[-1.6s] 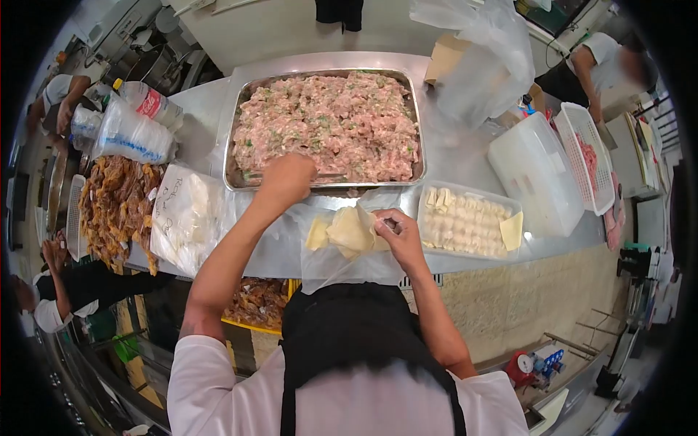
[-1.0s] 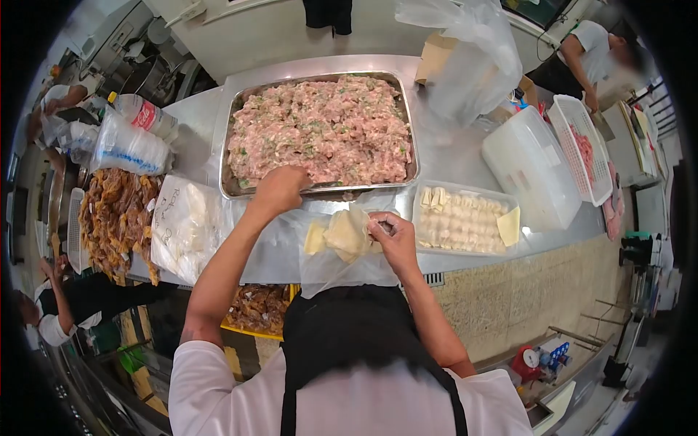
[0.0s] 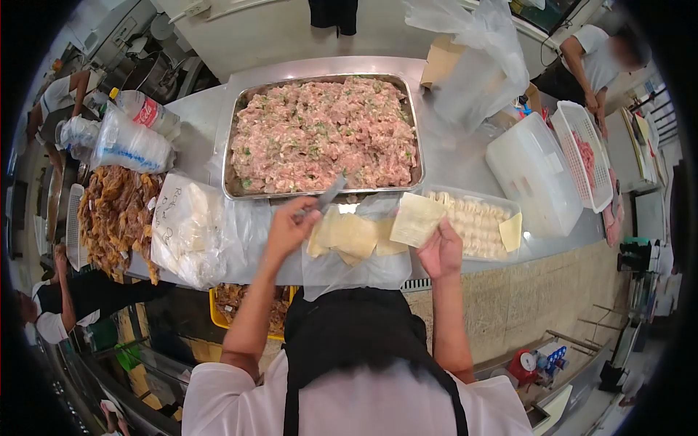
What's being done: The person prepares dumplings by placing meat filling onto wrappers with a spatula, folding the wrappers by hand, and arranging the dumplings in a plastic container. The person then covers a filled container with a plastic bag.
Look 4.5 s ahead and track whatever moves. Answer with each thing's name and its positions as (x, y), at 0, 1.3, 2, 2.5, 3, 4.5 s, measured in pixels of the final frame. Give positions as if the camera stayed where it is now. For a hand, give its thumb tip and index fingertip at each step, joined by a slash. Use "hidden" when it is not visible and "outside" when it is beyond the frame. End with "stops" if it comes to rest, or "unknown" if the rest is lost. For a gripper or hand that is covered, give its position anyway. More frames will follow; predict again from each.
metal spatula: (326, 197) (362, 199) (370, 200) (335, 187) (333, 193) (321, 185)
pale yellow dumpling wrapper: (417, 220) (394, 191) (398, 184) (477, 209) (456, 201) (456, 202)
left hand: (320, 217)/(314, 215) (332, 220)/(343, 208) (331, 224)/(347, 211) (296, 219)/(308, 202) (296, 227)/(308, 208) (302, 186)/(312, 179)
right hand: (442, 214)/(421, 201) (405, 188)/(394, 182) (390, 216)/(398, 186) (468, 198)/(467, 203) (452, 205)/(466, 197) (404, 223)/(391, 212)

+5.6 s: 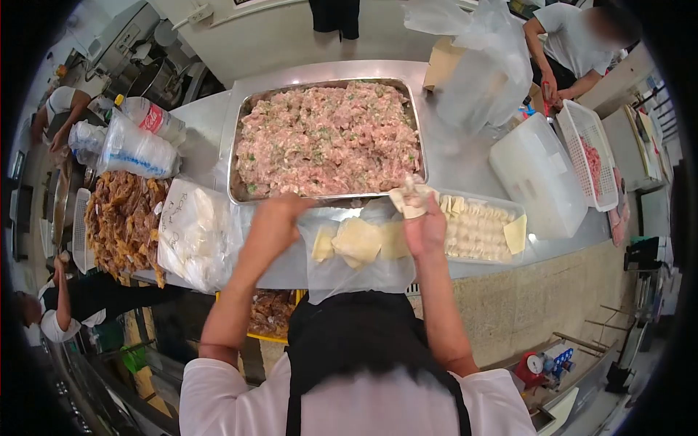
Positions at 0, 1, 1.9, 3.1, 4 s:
metal spatula: (322, 202) (327, 191) (373, 210) (337, 201) (278, 207)
pale yellow dumpling wrapper: (412, 198) (406, 205) (403, 198) (472, 205) (470, 209)
left hand: (292, 217)/(313, 203) (302, 195)/(318, 189) (343, 228)/(353, 220) (301, 233)/(311, 217) (266, 227)/(272, 211)
right hand: (431, 191)/(414, 177) (423, 197)/(407, 186) (414, 206)/(402, 184) (464, 207)/(477, 201) (347, 247)/(353, 246)

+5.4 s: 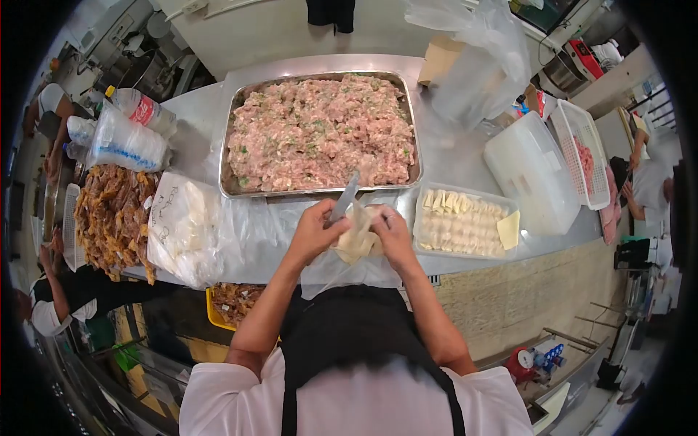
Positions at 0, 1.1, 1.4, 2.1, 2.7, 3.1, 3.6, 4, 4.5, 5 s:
metal spatula: (345, 198) (374, 213) (373, 222) (351, 197) (331, 194) (301, 193) (307, 178) (310, 182) (316, 183) (343, 205)
pale yellow dumpling wrapper: (359, 225) (403, 196) (400, 205) (485, 207) (480, 202) (473, 206) stops
pale yellow dumpling wrapper: hidden hidden hidden hidden hidden (341, 228) (347, 233) (392, 220) (391, 214) (383, 194)
left hand: (350, 221)/(347, 216) (352, 233)/(362, 225) (347, 241)/(356, 232) (315, 230)/(324, 213) (299, 231)/(305, 211) (284, 224)/(287, 204) (292, 180)/(292, 177) (292, 181)/(299, 179) (300, 182)/(309, 174) (318, 218)/(330, 210)
right hand: (372, 214)/(366, 210) (422, 189)/(406, 175) (387, 222)/(397, 190) (481, 202)/(483, 207) (471, 203)/(478, 197) (339, 238)/(342, 232) (354, 228)/(358, 223) (422, 201)/(393, 195) (409, 202)/(392, 196) (401, 184)/(381, 174)

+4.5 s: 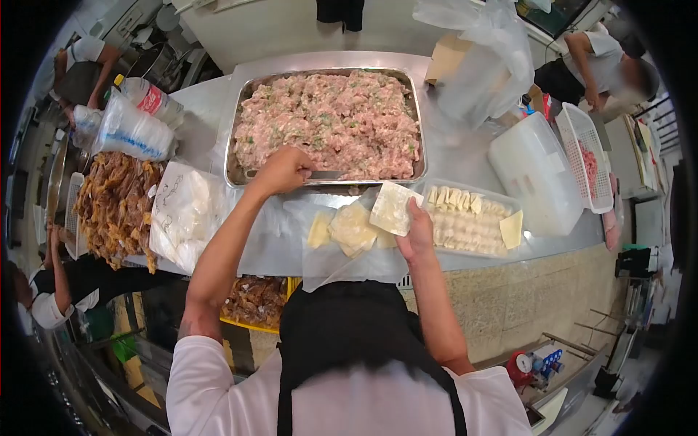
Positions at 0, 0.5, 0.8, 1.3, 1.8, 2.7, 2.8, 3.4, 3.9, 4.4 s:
metal spatula: (321, 174) (348, 197) (322, 167) (334, 176) (314, 170) (336, 178) (348, 188) (365, 191) (355, 178) (347, 188)
pale yellow dumpling wrapper: (395, 208) (388, 187) (403, 188) (409, 191) (405, 194) (390, 188) (381, 184) (401, 173) (495, 207) (492, 203)
left hand: (305, 173)/(315, 165) (322, 209)/(335, 200) (291, 174)/(305, 165) (313, 177)/(327, 169) (287, 174)/(300, 170) (307, 186)/(317, 179) (324, 195)/(333, 187) (333, 215)/(342, 206) (312, 210)/(322, 195) (310, 219)/(318, 203)
right hand: (413, 196)/(396, 190) (405, 178)/(386, 168) (424, 178)/(408, 165) (425, 183)/(411, 172) (423, 186)/(409, 176) (411, 180)/(395, 170) (402, 177)/(384, 167) (398, 195)/(397, 164) (487, 198)/(476, 200) (486, 205)/(499, 196)

